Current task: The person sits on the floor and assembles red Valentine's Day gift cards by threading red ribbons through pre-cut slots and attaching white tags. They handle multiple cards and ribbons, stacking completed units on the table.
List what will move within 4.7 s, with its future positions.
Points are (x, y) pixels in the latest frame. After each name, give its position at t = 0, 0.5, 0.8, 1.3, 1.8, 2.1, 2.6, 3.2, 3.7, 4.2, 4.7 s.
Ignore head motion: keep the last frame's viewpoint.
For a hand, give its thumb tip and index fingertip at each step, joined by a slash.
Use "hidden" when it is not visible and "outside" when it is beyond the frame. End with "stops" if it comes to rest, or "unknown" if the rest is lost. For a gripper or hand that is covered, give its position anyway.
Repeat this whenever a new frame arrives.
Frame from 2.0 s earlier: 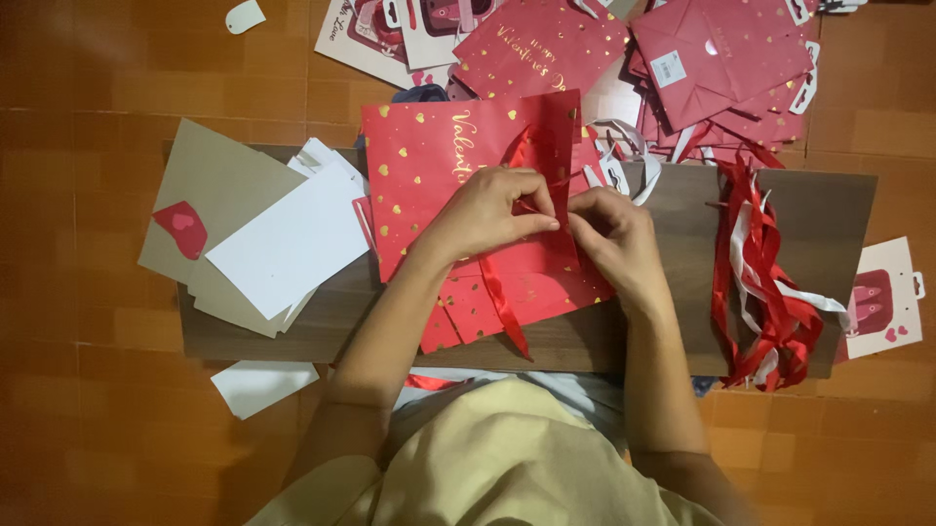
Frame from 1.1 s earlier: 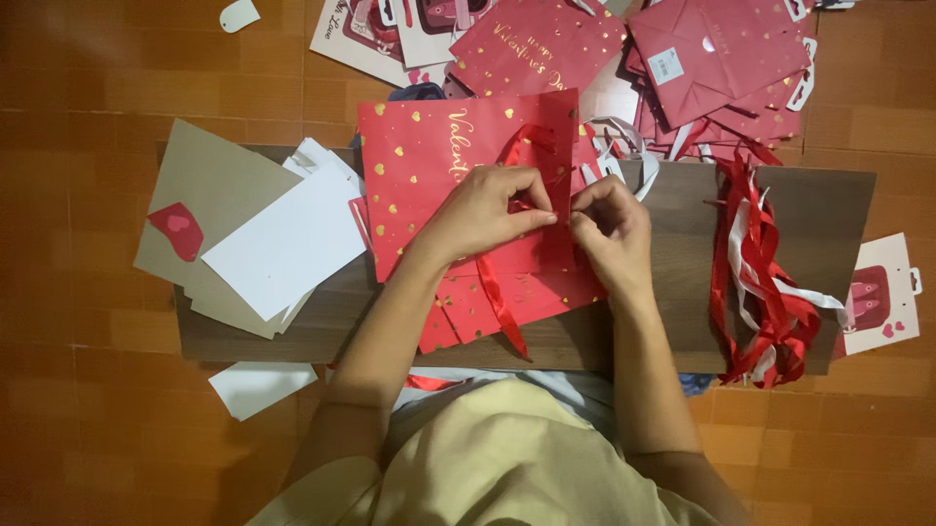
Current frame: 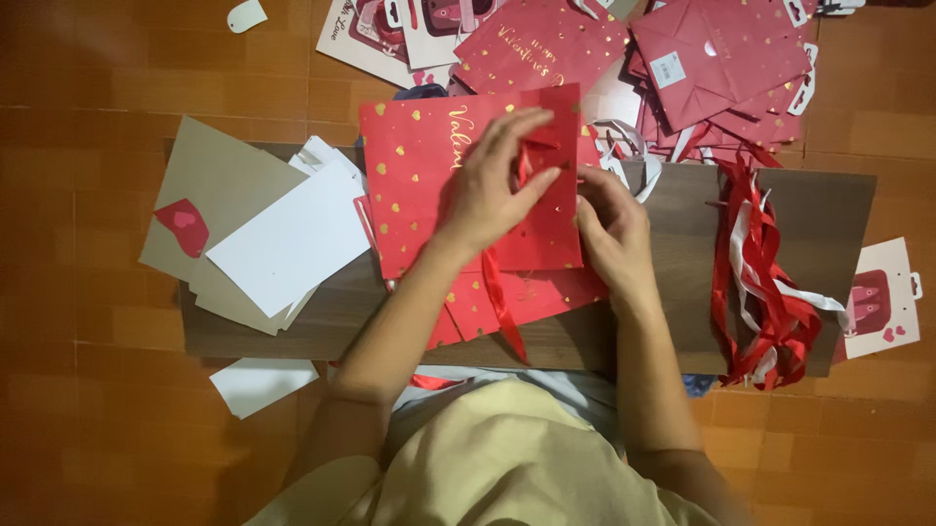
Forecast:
left hand: (550, 171)/(542, 113) (544, 155)/(542, 141) (541, 160)/(539, 146) (538, 161)/(535, 148) (544, 159)/(540, 146) (539, 159)/(536, 144) (542, 155)/(538, 138) (538, 156)/(536, 140) (540, 158)/(539, 136) (536, 156)/(537, 138) (534, 147)/(530, 139)
right hand: (575, 198)/(573, 169) (580, 164)/(579, 133) (565, 160)/(564, 140) (559, 153)/(563, 149) (572, 150)/(575, 147) (560, 155)/(561, 141) (574, 151)/(577, 147) (556, 155)/(556, 151) (574, 150)/(580, 147) (559, 155)/(564, 150) (574, 145)/(558, 142)

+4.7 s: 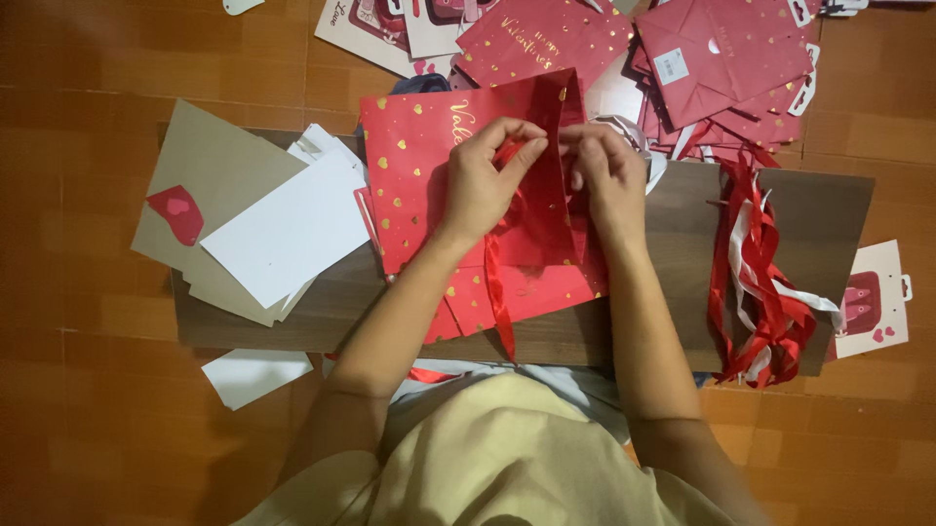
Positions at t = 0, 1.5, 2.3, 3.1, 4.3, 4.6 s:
red Valentine gift bag with gold hearts: (471, 172) (796, 76) (746, 84) stops
red satin ribbon: (494, 275) (657, 309) (705, 282) (673, 267) (701, 235) (792, 241)
left hand: (541, 142)/(536, 134) (668, 230)/(661, 220) (796, 116)/(812, 123) (600, 189)/(657, 122) (646, 312)/(742, 303) (633, 341)/(732, 314)
right hand: (580, 141)/(564, 138) (906, 87)/(889, 74) (860, 78)/(853, 53) (632, 332)/(612, 311) (653, 249)/(620, 245) (759, 247)/(710, 230)

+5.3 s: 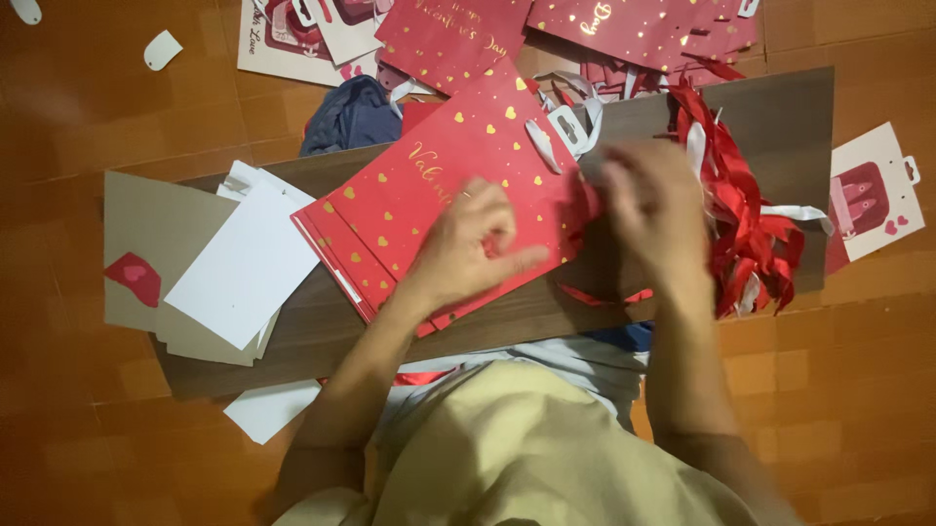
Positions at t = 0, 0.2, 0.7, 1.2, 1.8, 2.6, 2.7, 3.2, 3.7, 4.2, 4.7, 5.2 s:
red Valentine gift bag with white hang tab: (442, 193) (442, 193) (426, 214) (413, 219) (437, 219) (428, 206) (428, 205) stops
white satin ribbon: (541, 145) (541, 145) (541, 145) (489, 170) (486, 166) (515, 184) (509, 180) (473, 187) (484, 184) (478, 189) (469, 194) (465, 193)
left hand: (539, 251)/(490, 246) (498, 228)/(463, 241) (464, 210)/(433, 229) (518, 197)/(495, 200) (483, 168)/(481, 170) (520, 178)/(517, 158) (520, 172)/(512, 161) (497, 186)/(491, 185) (520, 199)/(501, 179) (511, 188)/(501, 180) (505, 194)/(494, 189) (499, 194)/(489, 192)
right hand: (611, 168)/(614, 148) (559, 163)/(567, 136) (536, 187)/(539, 154) (544, 191)/(542, 156) (522, 191)/(525, 169) (532, 174)/(533, 160) (538, 167)/(538, 150) (562, 161)/(538, 156) (541, 181)/(540, 168) (537, 172)/(544, 166) (535, 181)/(541, 172) (537, 180)/(537, 171)

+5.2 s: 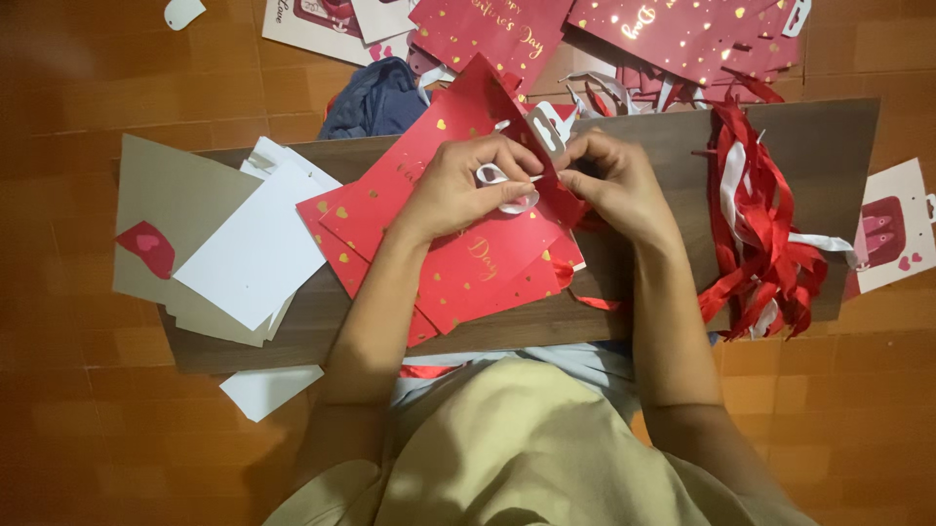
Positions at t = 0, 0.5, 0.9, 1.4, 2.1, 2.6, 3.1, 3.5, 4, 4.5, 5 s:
red Valentine gift bag with white hang tab: (458, 191) (455, 197) (472, 210) (473, 211) (469, 211) (468, 213) (469, 106) (468, 136) (474, 118) (468, 120) (456, 121)
white satin ribbon: (506, 187) (494, 143) (492, 180) (489, 169) (481, 173) (478, 198) (439, 230) (501, 151) (534, 180) (465, 265) (472, 247)
red satin ribbon: hidden hidden hidden hidden hidden hidden (595, 85) (595, 85) (569, 165) (561, 159) (503, 151)
left hand: (527, 189)/(516, 186) (506, 133)/(496, 114) (513, 144)/(503, 134) (521, 147)/(509, 138) (507, 158)/(490, 146) (494, 135)/(484, 131) (438, 239)/(393, 229) (527, 156)/(521, 122) (563, 187)/(541, 175) (563, 185)/(558, 188) (467, 152)/(481, 151)
right hand: (561, 178)/(563, 169) (566, 178)/(555, 162) (554, 139)/(544, 115) (543, 142)/(547, 128) (541, 134)/(541, 127) (542, 145)/(533, 134) (613, 173)/(606, 176) (578, 237)/(555, 227) (611, 169)/(608, 142) (537, 214)/(559, 126) (536, 221)/(550, 130)

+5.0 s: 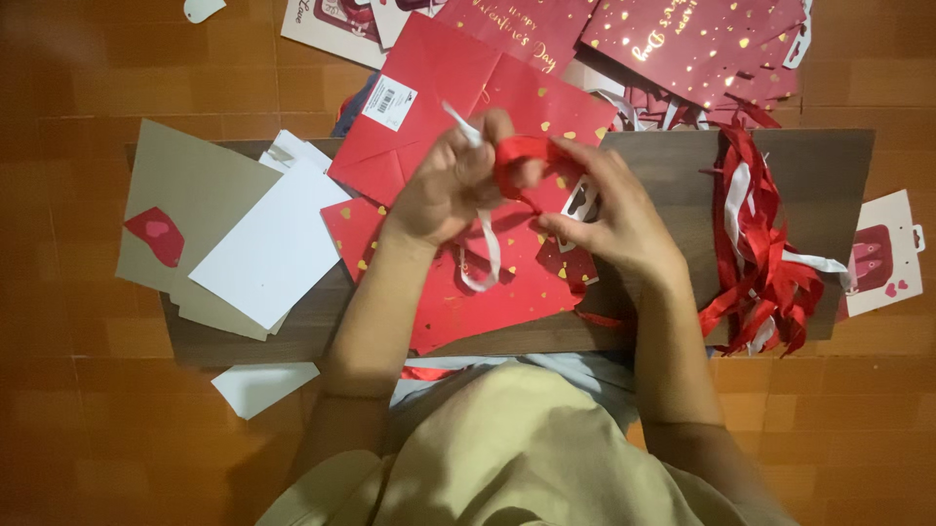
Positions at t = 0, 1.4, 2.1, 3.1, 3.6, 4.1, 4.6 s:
white satin ribbon: (486, 248) (480, 256) (480, 256) (471, 260) stops
red satin ribbon: (521, 158) (501, 176) (496, 175) (513, 184) (508, 181) (502, 188) (506, 193)
left hand: (486, 157)/(498, 157) (551, 153)/(541, 147) (542, 137)/(524, 112) (533, 173)/(518, 166) (530, 178)/(518, 168) (529, 163)/(517, 160) (530, 174)/(523, 168)
right hand: (543, 228)/(561, 142) (566, 165)/(566, 154) (570, 166)/(568, 157) (580, 167)/(579, 155) (555, 186)/(562, 133) (538, 212)/(535, 188) (540, 199)/(542, 174)

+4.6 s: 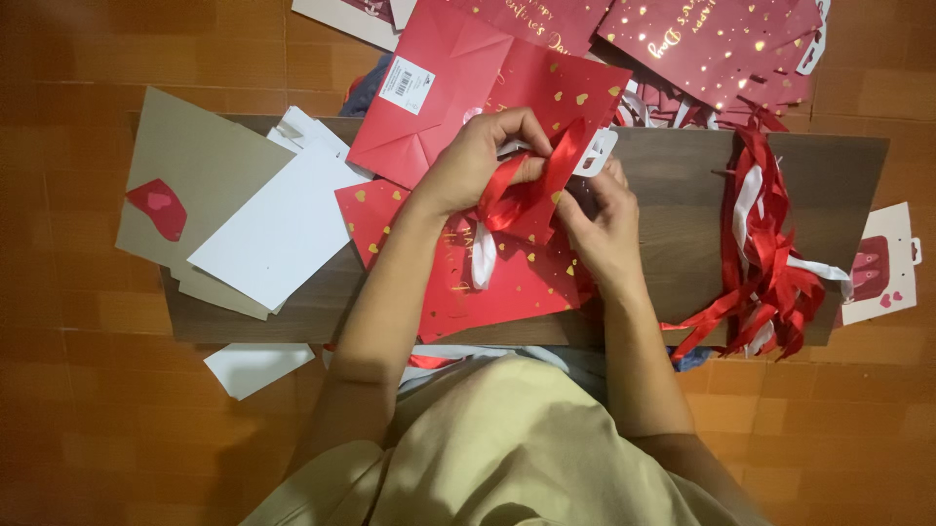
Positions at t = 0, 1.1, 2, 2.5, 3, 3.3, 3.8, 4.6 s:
red Valentine gift bag with white hang tab: (487, 111) (487, 110) (487, 109) (487, 110) (486, 112) (498, 123) (639, 87) (797, 9)
white satin ribbon: (483, 251) (484, 248) (486, 251) (488, 250) (483, 250) (497, 255) (498, 248) (597, 233)
red satin ribbon: (524, 183) (482, 117) (491, 99) (489, 92) (481, 83) (455, 102) (518, 102) (749, 81)
left hand: (549, 164)/(543, 158) (546, 132)/(541, 159) (541, 175)/(534, 162) (537, 162)/(532, 149) (525, 141)/(526, 133) (506, 150)/(502, 139) (538, 136)/(553, 128) (789, 130)/(817, 93)
right hand: (556, 191)/(561, 165) (574, 188)/(574, 163) (559, 186)/(566, 178) (549, 186)/(557, 184) (576, 175)/(568, 180) (577, 180)/(574, 174) (721, 175)/(717, 160) (900, 74)/(864, 84)

